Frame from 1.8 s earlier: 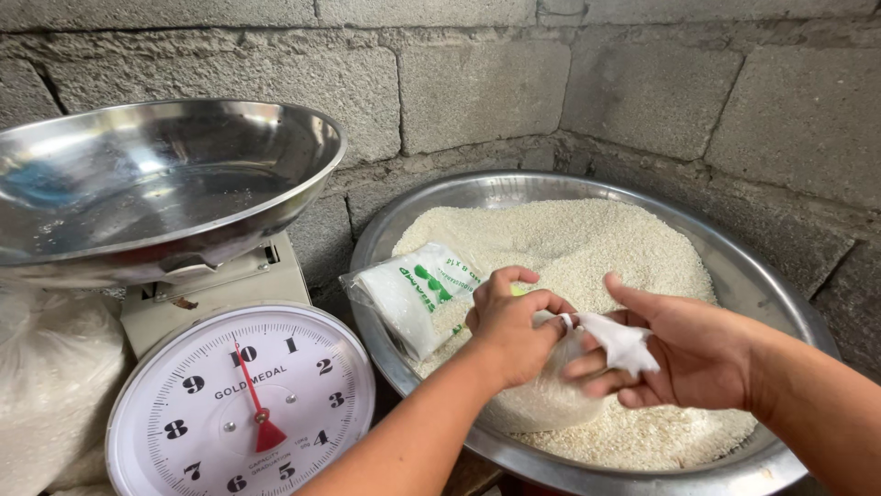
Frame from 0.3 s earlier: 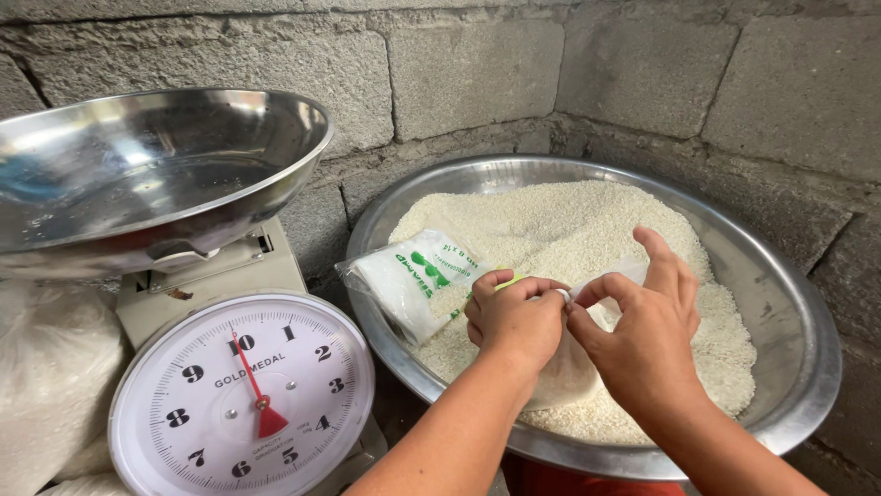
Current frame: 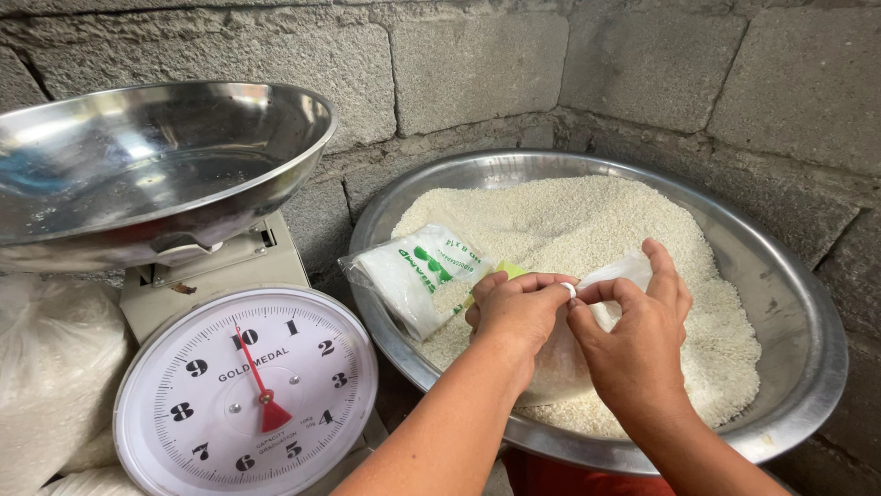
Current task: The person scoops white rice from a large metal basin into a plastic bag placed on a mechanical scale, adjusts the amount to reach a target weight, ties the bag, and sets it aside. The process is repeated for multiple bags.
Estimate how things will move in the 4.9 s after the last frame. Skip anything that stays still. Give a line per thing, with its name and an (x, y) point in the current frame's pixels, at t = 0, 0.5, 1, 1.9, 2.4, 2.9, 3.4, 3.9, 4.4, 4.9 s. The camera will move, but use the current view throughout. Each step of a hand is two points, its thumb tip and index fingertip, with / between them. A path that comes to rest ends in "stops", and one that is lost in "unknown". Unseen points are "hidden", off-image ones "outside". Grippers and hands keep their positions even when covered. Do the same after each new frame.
left hand: (570, 288)/(575, 294) (571, 296)/(562, 300) (568, 295)/(566, 304) (566, 306)/(569, 301) (556, 284)/(549, 301) (559, 282)/(543, 283) (556, 272)/(540, 275) (585, 300)/(571, 299) (582, 300)/(571, 305) (574, 284)/(569, 286)
right hand: (572, 308)/(580, 306) (574, 306)/(584, 314) (578, 295)/(578, 304) (583, 285)/(576, 304) (563, 295)/(568, 299) (560, 293)/(575, 299) (564, 274)/(569, 287) (582, 277)/(581, 259) (577, 263)/(563, 254) (557, 280)/(592, 297)

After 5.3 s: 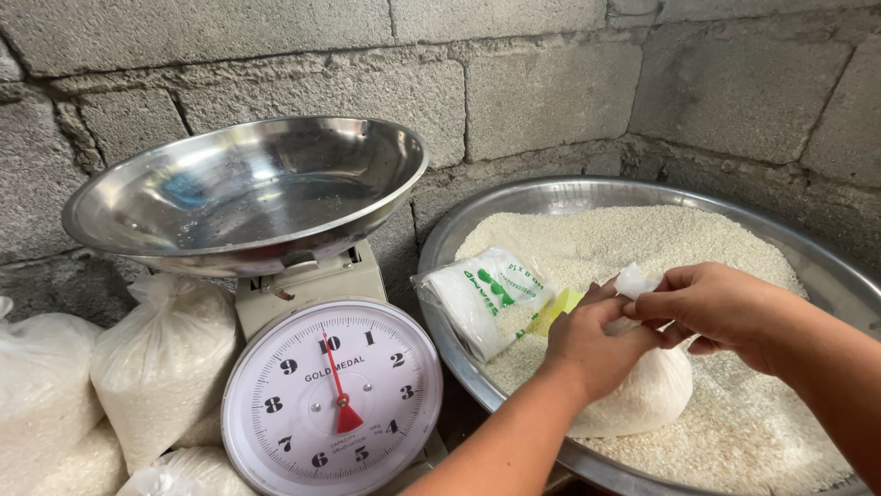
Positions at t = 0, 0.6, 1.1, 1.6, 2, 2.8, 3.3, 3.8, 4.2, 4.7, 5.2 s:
left hand: (660, 332)/(649, 313) (667, 338)/(651, 341) (676, 339)/(647, 316) (673, 323)/(658, 305) (675, 323)/(656, 298) (678, 321)/(649, 300) (663, 318)/(654, 307) (669, 317)/(650, 314) (678, 317)/(639, 305) (657, 306)/(635, 323) (650, 307)/(637, 321)
right hand: (633, 307)/(644, 322) (630, 319)/(650, 323) (619, 317)/(647, 329) (626, 296)/(650, 312) (633, 286)/(656, 306) (631, 302)/(646, 323) (638, 303)/(644, 318) (628, 297)/(640, 313) (656, 249)/(661, 300) (681, 257)/(669, 315) (672, 280)/(673, 311)

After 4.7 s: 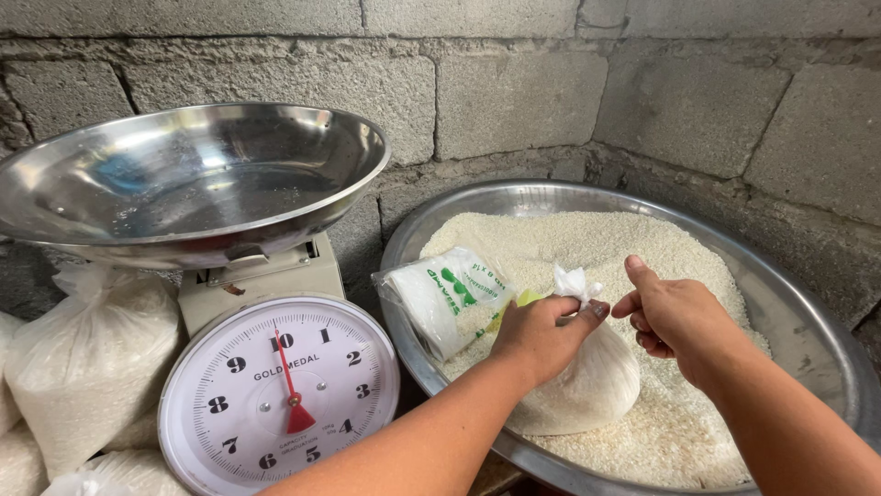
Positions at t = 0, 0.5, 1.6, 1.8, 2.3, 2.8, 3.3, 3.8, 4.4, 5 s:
clear plastic bag of rice: (584, 379) (583, 377) (580, 372) (571, 373) (553, 368) (584, 327) (626, 269) (619, 250) (584, 285) (576, 273)
left hand: (606, 309)/(586, 325) (600, 311)/(588, 324) (586, 326)/(541, 300) (535, 308)/(512, 302) (495, 302)/(509, 313) (472, 289)/(499, 312) (535, 267)/(620, 302) (513, 268)/(561, 314) (533, 238)/(606, 220) (514, 221)/(590, 205)
right hand: (630, 263)/(618, 318) (622, 285)/(622, 314) (625, 350)/(634, 368) (596, 327)/(615, 322) (576, 308)/(574, 307) (624, 255)/(593, 268) (665, 150)/(634, 178) (653, 128)/(624, 159) (543, 176)/(545, 197) (587, 147)/(567, 172)

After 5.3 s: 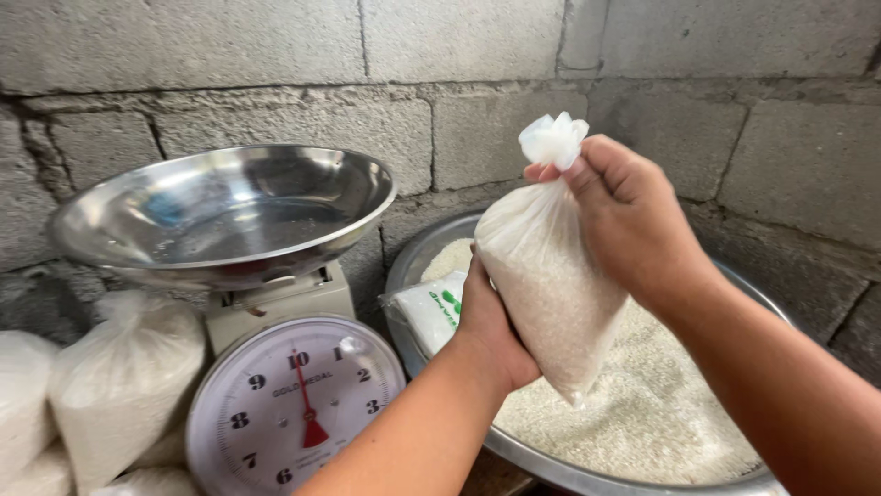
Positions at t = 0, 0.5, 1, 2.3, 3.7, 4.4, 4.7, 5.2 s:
clear plastic bag of rice: (551, 278) (459, 170) (193, 109) outside outside outside outside outside
left hand: (485, 238)/(560, 223) (373, 133)/(490, 123) (193, 95)/(351, 84) outside outside outside outside outside
right hand: (566, 162)/(539, 181) outside/(508, 16) outside outside outside outside outside outside

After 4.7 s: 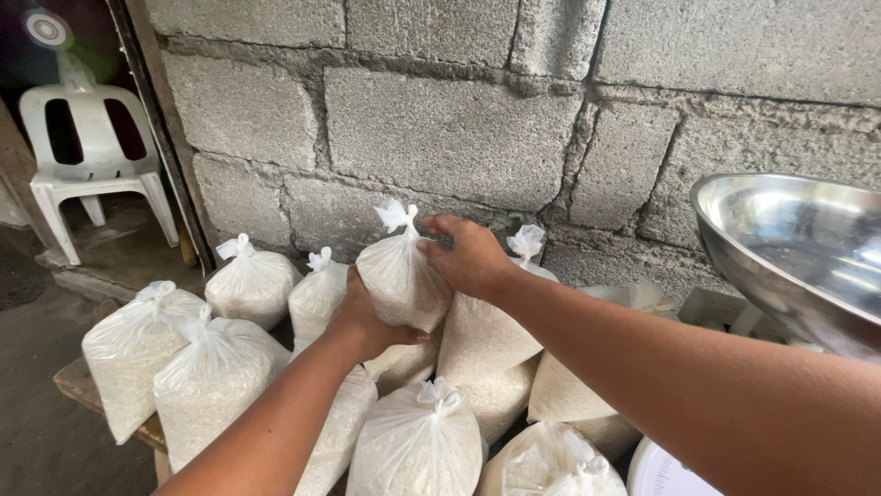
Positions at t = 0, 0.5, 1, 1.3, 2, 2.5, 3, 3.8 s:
clear plastic bag of rice: (405, 282) (416, 277) (410, 279) (411, 282) (408, 281) (490, 323) stops
left hand: (425, 342)/(346, 262) (452, 287)/(376, 228) (440, 267)/(410, 234) (438, 268)/(414, 237) (444, 270)/(401, 233) (534, 268)/(519, 277) outside/(863, 473) outside
right hand: (418, 245)/(426, 221) (469, 264)/(478, 244) (482, 278)/(498, 255) (483, 282)/(500, 257) (481, 287)/(498, 260) (571, 315)/(565, 283) outside outside

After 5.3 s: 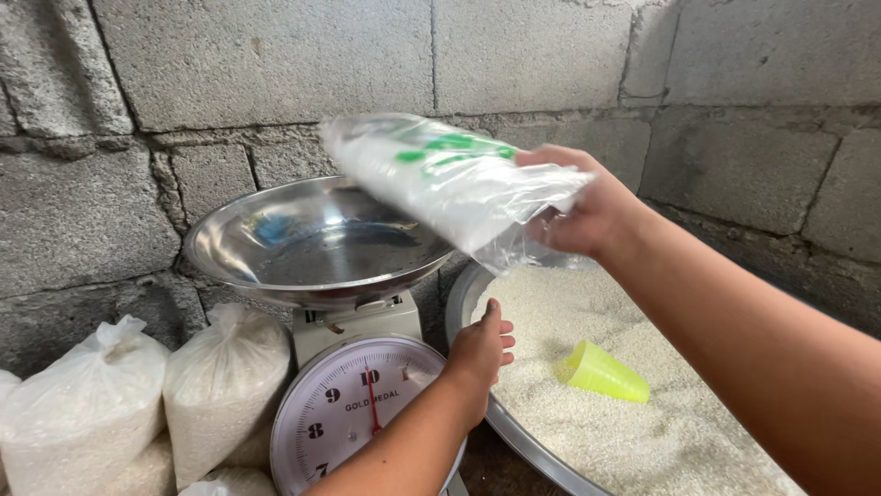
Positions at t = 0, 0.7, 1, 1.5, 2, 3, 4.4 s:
pack of plastic bags with green print: (447, 186) (408, 246) (410, 256) stops
lime green plastic cup: (603, 373) (603, 373) (603, 373) (599, 389) (613, 384) (729, 315) (615, 314)
left hand: (492, 304)/(513, 328) (530, 349)/(509, 331) (519, 346)/(490, 321) (514, 347)/(496, 359) (522, 316)/(494, 302) (536, 318)/(501, 296) (535, 311)/(501, 296)
right hand: (532, 149)/(515, 161) (541, 172)/(511, 205) (602, 352)/(657, 354) (582, 359)/(629, 390) (588, 356)/(636, 363) (690, 332)/(719, 303) (605, 336)/(617, 310)

